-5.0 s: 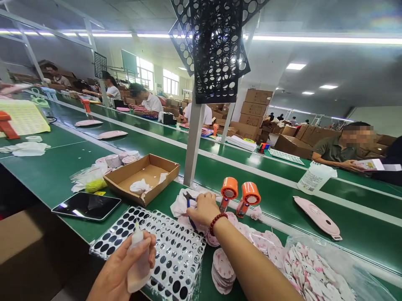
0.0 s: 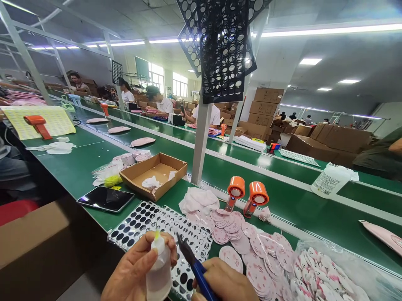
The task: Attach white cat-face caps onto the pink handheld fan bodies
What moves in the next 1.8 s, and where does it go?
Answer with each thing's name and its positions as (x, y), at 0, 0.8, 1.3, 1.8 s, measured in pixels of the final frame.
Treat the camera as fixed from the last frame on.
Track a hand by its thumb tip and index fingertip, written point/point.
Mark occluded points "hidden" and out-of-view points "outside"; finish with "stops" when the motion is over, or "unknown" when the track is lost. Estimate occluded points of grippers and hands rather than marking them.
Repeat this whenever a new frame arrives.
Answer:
blue-handled cutting pliers: hidden outside (92, 295) (87, 293)

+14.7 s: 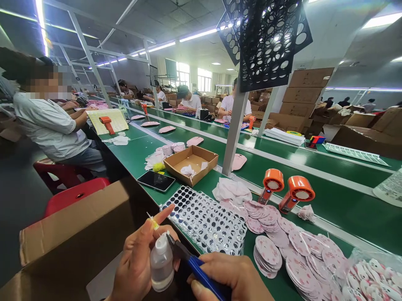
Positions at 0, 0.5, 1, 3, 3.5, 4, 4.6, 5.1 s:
small glue bottle with yellow nozzle: hidden (161, 274) (150, 267) hidden (212, 168) stops
blue-handled cutting pliers: hidden (213, 236) (204, 250) (227, 188) (227, 179) (232, 181) (238, 183) (238, 183)

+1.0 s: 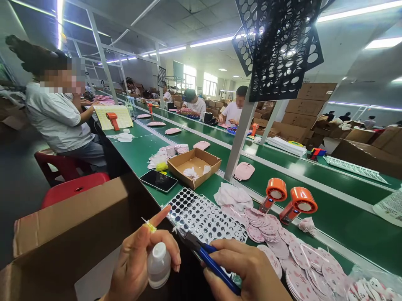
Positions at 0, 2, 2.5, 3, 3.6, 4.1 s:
small glue bottle with yellow nozzle: (158, 266) hidden (217, 172) stops
blue-handled cutting pliers: (206, 254) (230, 194) (229, 184) (234, 186) (240, 189) (240, 189)
right hand: (211, 276)/(200, 275) (228, 197)/(233, 196) (226, 185)/(230, 180) (213, 178)/(212, 169) stops

